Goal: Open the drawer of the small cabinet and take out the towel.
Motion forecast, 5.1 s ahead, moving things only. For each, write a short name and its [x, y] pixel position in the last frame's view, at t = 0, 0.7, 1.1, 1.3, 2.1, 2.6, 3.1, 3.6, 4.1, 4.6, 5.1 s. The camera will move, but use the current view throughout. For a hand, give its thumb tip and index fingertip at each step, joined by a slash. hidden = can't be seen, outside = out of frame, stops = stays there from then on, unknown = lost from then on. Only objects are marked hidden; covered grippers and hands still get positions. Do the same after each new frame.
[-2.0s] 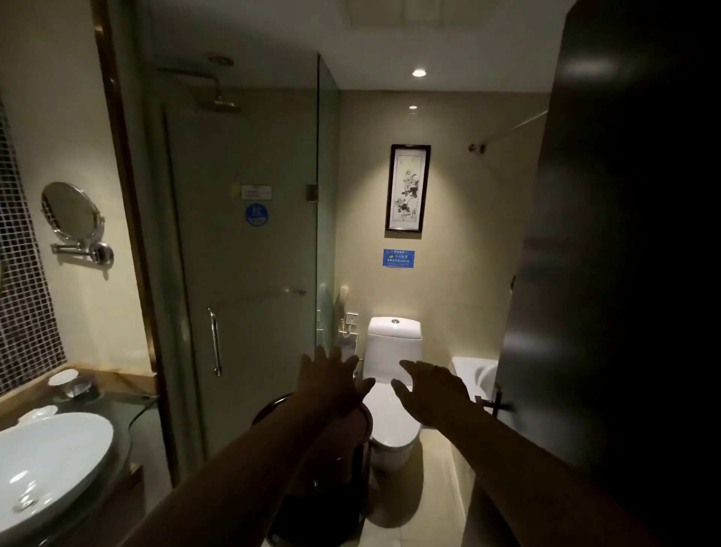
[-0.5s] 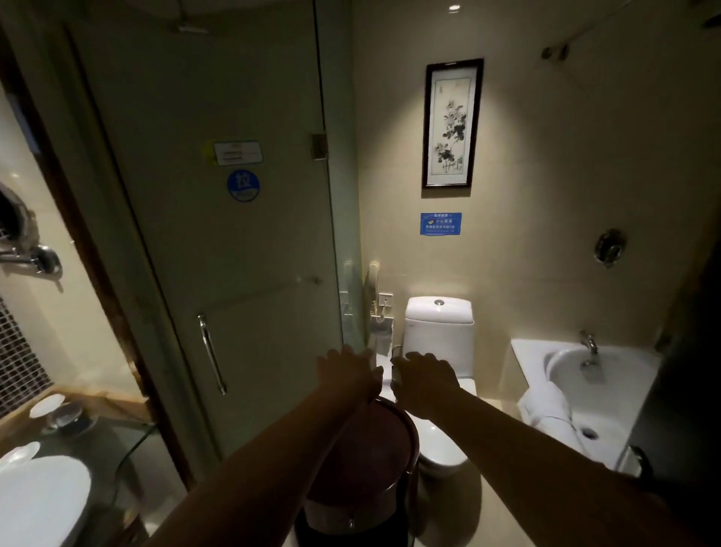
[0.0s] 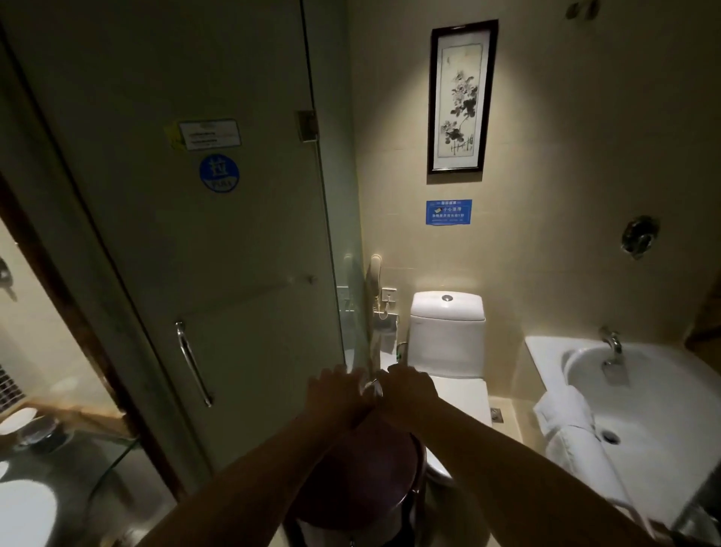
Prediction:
dark wooden cabinet drawer: [351, 535] [351, 535] [351, 535] [351, 535] [351, 535] [351, 535] [351, 535] [350, 540] outside outside outside
left hand: [374, 387]/[364, 369] [338, 402]/[334, 391] [336, 460]/[336, 440] [335, 477]/[331, 458] [345, 526]/[348, 494] [346, 539]/[346, 515] outside/[345, 513] outside/[345, 513] outside/[345, 514] outside outside
right hand: [373, 393]/[376, 379] [360, 409]/[363, 403] [354, 466]/[358, 447] [360, 486]/[363, 470] [360, 539]/[360, 522] outside outside outside outside outside outside

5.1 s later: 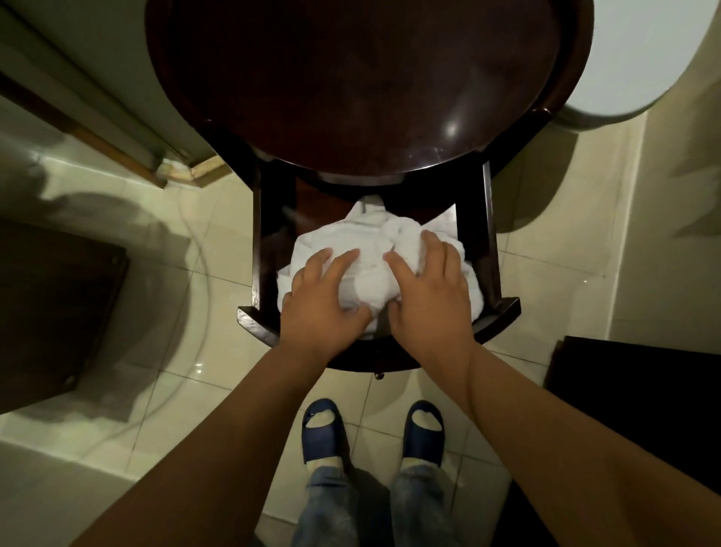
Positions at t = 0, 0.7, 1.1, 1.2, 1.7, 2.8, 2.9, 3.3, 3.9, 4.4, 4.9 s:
dark wooden cabinet drawer: [379, 282] [379, 282] [379, 282] [379, 282] [379, 282] [379, 282] [379, 282] [379, 282] [379, 282] [379, 282] [362, 229]
white hand towel: [377, 254] [357, 215] outside outside outside [358, 23] [358, 34] [339, 127] [301, 74] [276, 22] [273, 51]
white hand towel: hidden hidden hidden [325, 257] [325, 257] [355, 214] [369, 207] [353, 384] [357, 244] [383, 87] [375, 112]
left hand: [369, 304]/[353, 247] [308, 252]/[308, 202] [262, 126]/[281, 89] outside [319, 107]/[341, 79] [340, 146]/[336, 99] [334, 156]/[330, 110] [315, 239]/[309, 192] [282, 157]/[236, 83] [303, 133]/[306, 55] [313, 280]/[297, 201]
right hand: [398, 305]/[393, 253] [431, 226]/[425, 171] [429, 100]/[419, 69] outside [398, 169]/[390, 138] [361, 281]/[369, 246] [385, 260]/[389, 226] [353, 428]/[331, 368] [364, 317]/[349, 243] [348, 137]/[330, 81] [393, 282]/[363, 232]

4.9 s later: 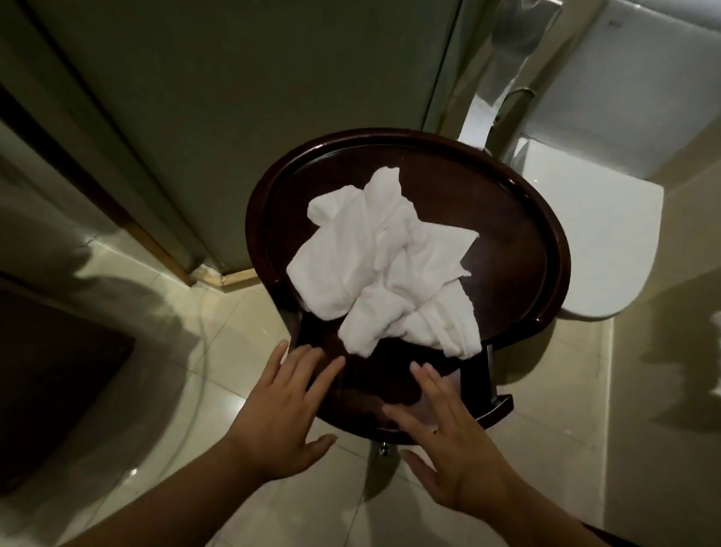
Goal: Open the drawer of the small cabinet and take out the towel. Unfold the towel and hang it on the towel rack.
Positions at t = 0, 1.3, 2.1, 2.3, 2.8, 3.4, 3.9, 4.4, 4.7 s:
dark wooden cabinet drawer: [385, 395] [383, 347] hidden hidden hidden hidden hidden hidden hidden
white hand towel: [344, 250] [356, 225] [335, 254] [315, 277] hidden hidden outside outside outside
white hand towel: [411, 305] [418, 278] [416, 295] [384, 313] hidden hidden outside outside outside
left hand: [337, 440]/[335, 361] [343, 280]/[324, 289] [374, 318]/[345, 299] [349, 351]/[312, 330] unknown
right hand: [406, 451]/[388, 400] [402, 327]/[422, 292] [359, 329]/[359, 323] [332, 371]/[332, 341] unknown

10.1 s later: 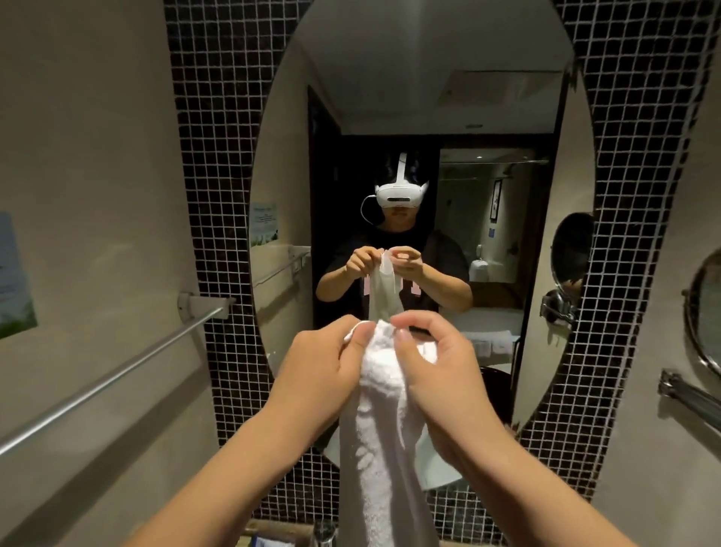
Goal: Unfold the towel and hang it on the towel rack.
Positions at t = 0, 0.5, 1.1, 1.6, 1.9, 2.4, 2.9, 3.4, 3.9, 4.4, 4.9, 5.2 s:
white hand towel: [383, 434] [387, 419] [395, 416] [384, 446] [370, 460] [404, 480] [407, 492] [362, 454] [305, 438] [118, 388] [85, 508] [134, 496]
left hand: [370, 323]/[365, 358] [363, 313]/[360, 356] [374, 317]/[404, 340] [366, 326]/[402, 347] [371, 330]/[409, 337] [371, 343]/[417, 339] [403, 358]/[420, 329] [353, 357]/[378, 333] [295, 328]/[287, 315] outside outside outside
right hand: [399, 329]/[391, 321] [437, 338]/[427, 333] [398, 360]/[386, 336] [386, 353]/[384, 350] [394, 350]/[377, 345] [396, 348]/[389, 357] [401, 354]/[399, 361] [377, 374]/[385, 369] [358, 340]/[349, 343] [65, 262]/[96, 264] outside/[17, 414] [6, 390]/[17, 379]

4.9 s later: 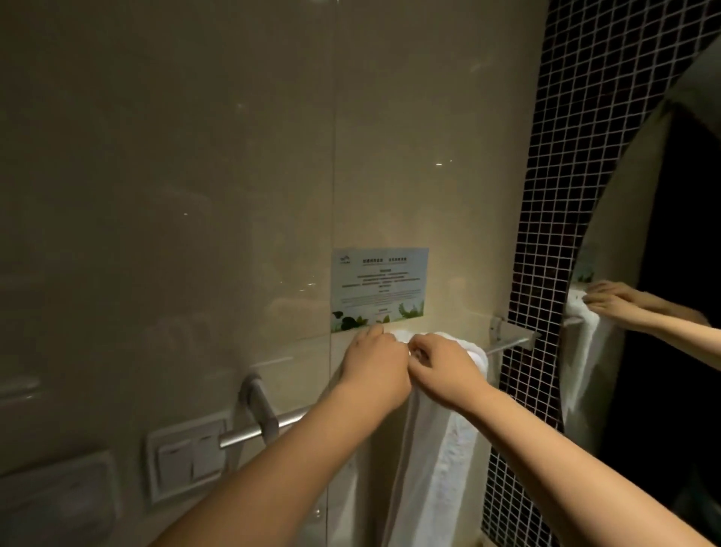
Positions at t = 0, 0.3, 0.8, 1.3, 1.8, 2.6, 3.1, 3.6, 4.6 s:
white hand towel: [434, 440] [458, 452] [459, 446] [457, 424] [495, 424] [503, 438] [470, 418] [511, 427] [498, 427]
left hand: [396, 356]/[397, 341] [410, 363]/[404, 358] [436, 366]/[428, 360] [444, 358]/[433, 355] [458, 339]/[450, 325] [460, 335]/[450, 335] [469, 341]/[454, 346] [491, 363]/[470, 357] [478, 374]/[476, 360]
right hand: [405, 356]/[414, 365] [412, 349]/[412, 344] [471, 344]/[467, 347] [491, 366]/[495, 349] [486, 342]/[468, 334] [492, 336]/[486, 334] [520, 349]/[514, 349] [515, 336]/[517, 336] [527, 380]/[514, 341]

